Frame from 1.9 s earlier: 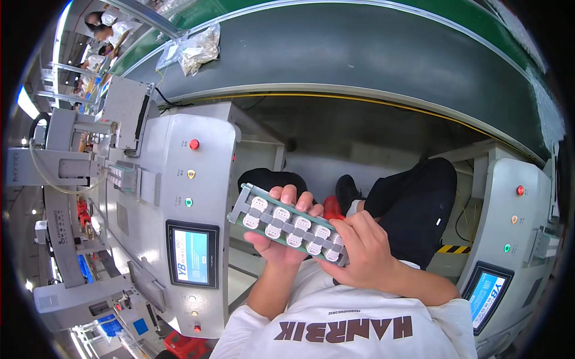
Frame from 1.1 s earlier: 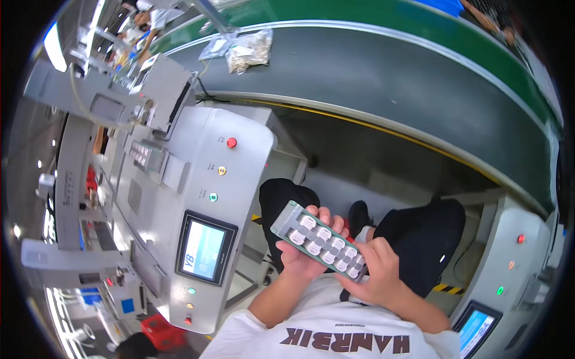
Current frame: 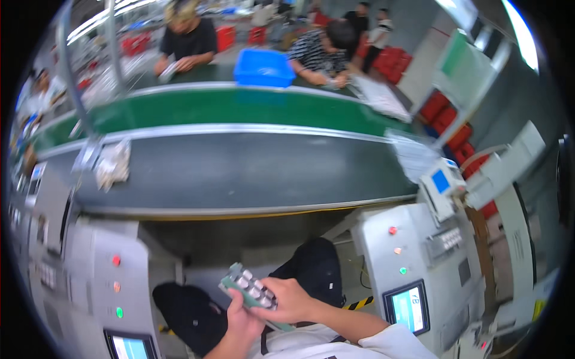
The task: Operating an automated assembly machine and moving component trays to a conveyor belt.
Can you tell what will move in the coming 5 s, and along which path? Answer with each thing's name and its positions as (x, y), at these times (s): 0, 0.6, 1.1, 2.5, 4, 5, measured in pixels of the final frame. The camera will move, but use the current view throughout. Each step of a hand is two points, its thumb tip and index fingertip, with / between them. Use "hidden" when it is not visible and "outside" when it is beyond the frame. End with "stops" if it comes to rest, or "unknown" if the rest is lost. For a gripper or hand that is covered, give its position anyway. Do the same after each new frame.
green fixture tray of white components: (254, 294) (427, 295) (461, 330) (465, 326) (469, 321) (469, 321)
left hand: (229, 287)/(255, 276) (246, 250)/(254, 250) (228, 250)/(232, 248) (222, 256)/(225, 253) (225, 265)/(228, 269) (234, 276)/(236, 277)
right hand: (258, 309)/(260, 287) (426, 297)/(438, 292) (463, 323)/(468, 332) (460, 318)/(467, 322) (283, 282)/(287, 282) (274, 272)/(275, 275)

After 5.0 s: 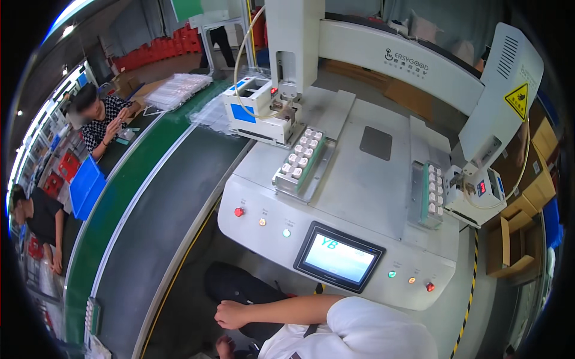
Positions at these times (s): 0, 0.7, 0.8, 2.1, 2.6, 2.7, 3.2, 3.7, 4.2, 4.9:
green fixture tray of white components: (300, 158) (300, 158) (294, 164) (132, 273) (99, 223) (99, 224) (95, 232) (88, 254) stops
green fixture tray of white components: (92, 319) (92, 319) (92, 319) (92, 319) (92, 319) (92, 319) (92, 319) (93, 321) (106, 324) outside
left hand: (225, 335)/(227, 334) (221, 330)/(220, 328) (222, 330)/(220, 328) (129, 304)/(126, 305) (132, 298)/(130, 300) (132, 300)/(130, 302) (133, 300)/(129, 302) (133, 300)/(129, 302) (138, 321)/(135, 323) outside
right hand: (220, 322)/(224, 321) (280, 139)/(305, 127) (285, 145)/(310, 128) (133, 273)/(123, 248) (101, 220)/(95, 206) (101, 220)/(95, 205) (94, 230)/(84, 215) (99, 318)/(91, 307) (112, 322)/(110, 308) outside

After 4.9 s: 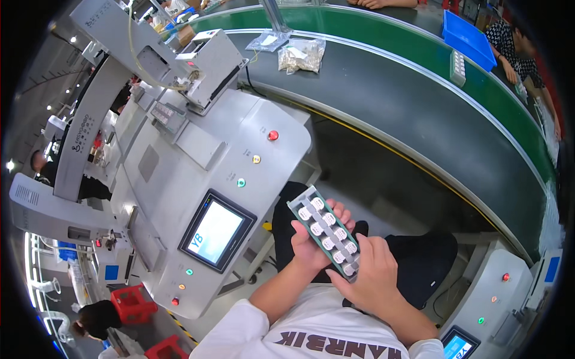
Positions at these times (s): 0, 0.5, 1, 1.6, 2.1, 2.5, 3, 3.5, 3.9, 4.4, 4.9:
green fixture tray of white components: (326, 232) (326, 235) (330, 237) (324, 238) (290, 248) (182, 265) (141, 239) (140, 240) (138, 241) (129, 236) (129, 236)
left hand: (288, 225)/(331, 207) (280, 230)/(324, 204) (291, 233)/(327, 207) (293, 245)/(331, 213) (274, 226)/(299, 219) (174, 266)/(185, 243) (244, 267)/(247, 264) (254, 270)/(251, 269) (260, 274)/(255, 271) (215, 276)/(204, 272) (212, 273)/(199, 268)
right hand: (335, 273)/(356, 239) (341, 272)/(359, 250) (342, 274)/(361, 250) (337, 270)/(353, 249) (301, 266)/(304, 234) (196, 268)/(194, 251) (146, 243)/(150, 226) (142, 244)/(148, 229) (137, 248)/(147, 230) (258, 226)/(254, 221) (384, 217)/(384, 215)

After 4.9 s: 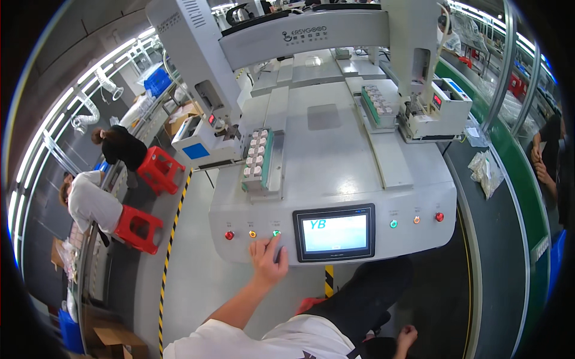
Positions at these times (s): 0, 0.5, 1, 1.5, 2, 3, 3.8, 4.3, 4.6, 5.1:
left hand: (281, 250)/(276, 236) (276, 250)/(268, 244) (278, 250)/(271, 247) (279, 249)/(271, 247) (278, 250)/(272, 248) (279, 250)/(272, 248) (278, 250)/(272, 248) (279, 249)/(273, 248) (282, 249)/(276, 246) (277, 250)/(271, 248)
right hand: (405, 324)/(406, 324) (388, 326)/(390, 323) stops

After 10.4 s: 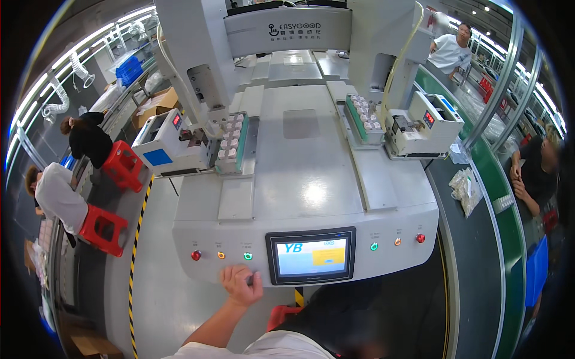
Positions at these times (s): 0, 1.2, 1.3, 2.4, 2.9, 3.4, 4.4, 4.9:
left hand: (257, 273)/(250, 273) (353, 326)/(358, 320) (357, 323)/(360, 318) (369, 311)/(370, 308) (362, 314)/(360, 309) (359, 330)/(352, 326) (358, 312)/(358, 305) (352, 301)/(357, 280)
right hand: (364, 341)/(365, 341) (393, 308)/(397, 301) (393, 305)/(397, 298) (393, 305)/(409, 283) (467, 285)/(477, 273) (456, 288)/(462, 280) (464, 276)/(468, 268) (369, 273)/(374, 252)

